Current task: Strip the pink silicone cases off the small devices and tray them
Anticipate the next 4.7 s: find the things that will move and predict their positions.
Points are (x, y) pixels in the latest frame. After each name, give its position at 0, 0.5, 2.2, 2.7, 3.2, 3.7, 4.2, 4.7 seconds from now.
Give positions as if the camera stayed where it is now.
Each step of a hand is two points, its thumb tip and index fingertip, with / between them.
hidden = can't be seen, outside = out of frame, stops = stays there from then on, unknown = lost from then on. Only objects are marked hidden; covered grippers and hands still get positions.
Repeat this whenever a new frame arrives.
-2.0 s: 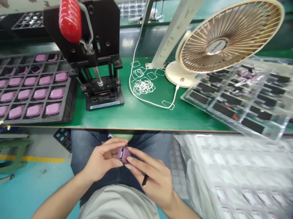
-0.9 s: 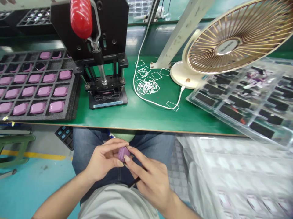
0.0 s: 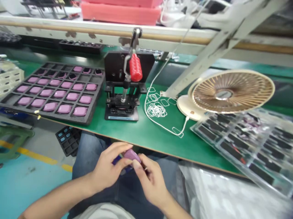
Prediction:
pink-cased small device: (132, 156) (121, 117) hidden hidden hidden (117, 106) hidden hidden
black tweezers: hidden hidden hidden hidden hidden (129, 14) (175, 130) (169, 145)
red-handled press lever: (136, 67) (137, 69) outside outside (147, 10) (131, 52) (132, 67) (132, 67)
left hand: (130, 160)/(131, 146) (119, 118)/(123, 115) unknown
right hand: (133, 160)/(137, 171) (134, 87)/(136, 63) (62, 79)/(64, 71) unknown

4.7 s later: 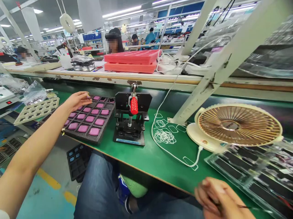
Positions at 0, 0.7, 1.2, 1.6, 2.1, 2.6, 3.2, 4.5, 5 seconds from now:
pink device with yellow battery: (89, 97) (135, 173) (135, 172) (137, 176) (137, 177) (139, 179) (144, 182) hidden hidden
black tweezers: (169, 170) (168, 191) (163, 191) (164, 200) (163, 209) (165, 206) (170, 215) hidden hidden
left hand: (89, 94)/(90, 95) (142, 169)/(143, 168) (141, 169)/(143, 167) (145, 173)/(147, 170) (146, 175)/(150, 170) (148, 178)/(153, 172) (150, 180)/(155, 173) unknown

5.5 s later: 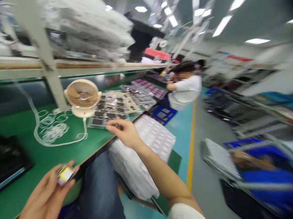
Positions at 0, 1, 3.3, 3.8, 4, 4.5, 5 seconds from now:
pink device with yellow battery: hidden (54, 175) hidden (70, 205) (63, 196) (52, 203) (50, 204)
pink back cover: hidden hidden (93, 186) (82, 181) (73, 188) (56, 200) (53, 203)
black tweezers: hidden hidden (108, 177) (101, 187) (97, 193) (81, 209) outside
right hand: (107, 126)/(106, 124) (59, 181)/(66, 179) (91, 192)/(97, 188) (84, 191)/(86, 186) (78, 195)/(73, 189) (66, 203)/(56, 204) (66, 204)/(51, 208)

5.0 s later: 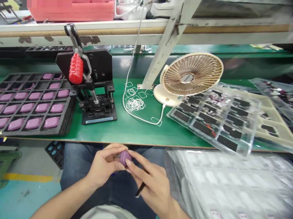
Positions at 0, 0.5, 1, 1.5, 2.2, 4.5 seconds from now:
pink device with yellow battery: (125, 158) (123, 157) (120, 154) (111, 163) (100, 126) (89, 106)
pink back cover: (126, 158) (123, 156) (121, 154) (111, 162) (101, 126) (89, 106)
black tweezers: (140, 190) (132, 175) (131, 165) (129, 155) (73, 100) outside
red-handled press lever: (76, 69) (76, 69) (76, 69) (76, 69) (73, 63) (56, 22)
left hand: (125, 167)/(124, 148) (119, 154)/(118, 144) (117, 158)/(118, 143) (105, 157)/(113, 156) (99, 125)/(105, 120) (99, 117)/(99, 106)
right hand: (133, 168)/(126, 162) (124, 162)/(126, 162) (119, 157)/(127, 166) (114, 152)/(126, 168) (56, 77)/(52, 68) outside

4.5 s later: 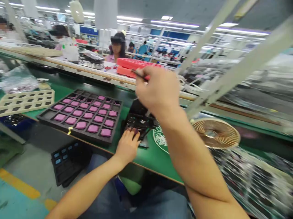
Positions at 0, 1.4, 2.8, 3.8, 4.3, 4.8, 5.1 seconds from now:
pink device with yellow battery: hidden (91, 101) (152, 179) (150, 179) (152, 188) (155, 193) (157, 197)
black tweezers: (140, 75) (194, 184) (178, 211) (196, 148) (270, 179) (245, 168) (261, 169)
red-handled press lever: (158, 91) (165, 115) stops
left hand: (140, 142)/(141, 133) (92, 101)/(95, 98) (163, 181)/(159, 174) (147, 174)/(148, 170) (151, 181)/(149, 176) unknown
right hand: (136, 76)/(137, 80) (205, 171)/(186, 172) (156, 192)/(157, 184) (183, 142)/(178, 146) (259, 174)/(264, 180) (238, 175)/(238, 171) (246, 171)/(248, 172)

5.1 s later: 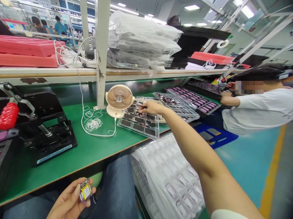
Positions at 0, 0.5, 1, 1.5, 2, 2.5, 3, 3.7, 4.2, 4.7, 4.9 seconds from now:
pink device with yellow battery: (86, 190) (83, 162) (70, 169) (70, 173) (69, 179) (84, 184) (102, 193) (93, 198) (76, 198) (74, 194) (75, 194)
pink back cover: hidden hidden hidden hidden hidden hidden (173, 193) (100, 185) (91, 185) (78, 193) (77, 193)
black tweezers: (143, 106) (114, 155) (93, 175) (93, 173) (91, 176) (143, 186) (177, 192) (116, 178) (110, 185) (97, 208) (95, 209)
tiny flex component: hidden (102, 160) (75, 177) (74, 179) hidden hidden hidden hidden hidden hidden hidden
left hand: (81, 187)/(84, 178) (79, 161)/(82, 153) (70, 174)/(69, 163) (67, 182)/(66, 169) (67, 188)/(65, 173) (80, 182)/(82, 172) (100, 188)/(101, 179) (94, 196)/(100, 184) (73, 203)/(81, 183) (74, 206)/(74, 182) (75, 205)/(74, 182)
right hand: (139, 112)/(140, 112) (103, 160)/(101, 158) (77, 179)/(79, 178) (75, 181)/(77, 182) (74, 182)/(83, 177) (144, 165)/(145, 176) (171, 194)/(173, 190) (103, 183)/(105, 189) (91, 193)/(90, 187) (83, 200)/(76, 197) (84, 200)/(76, 196)

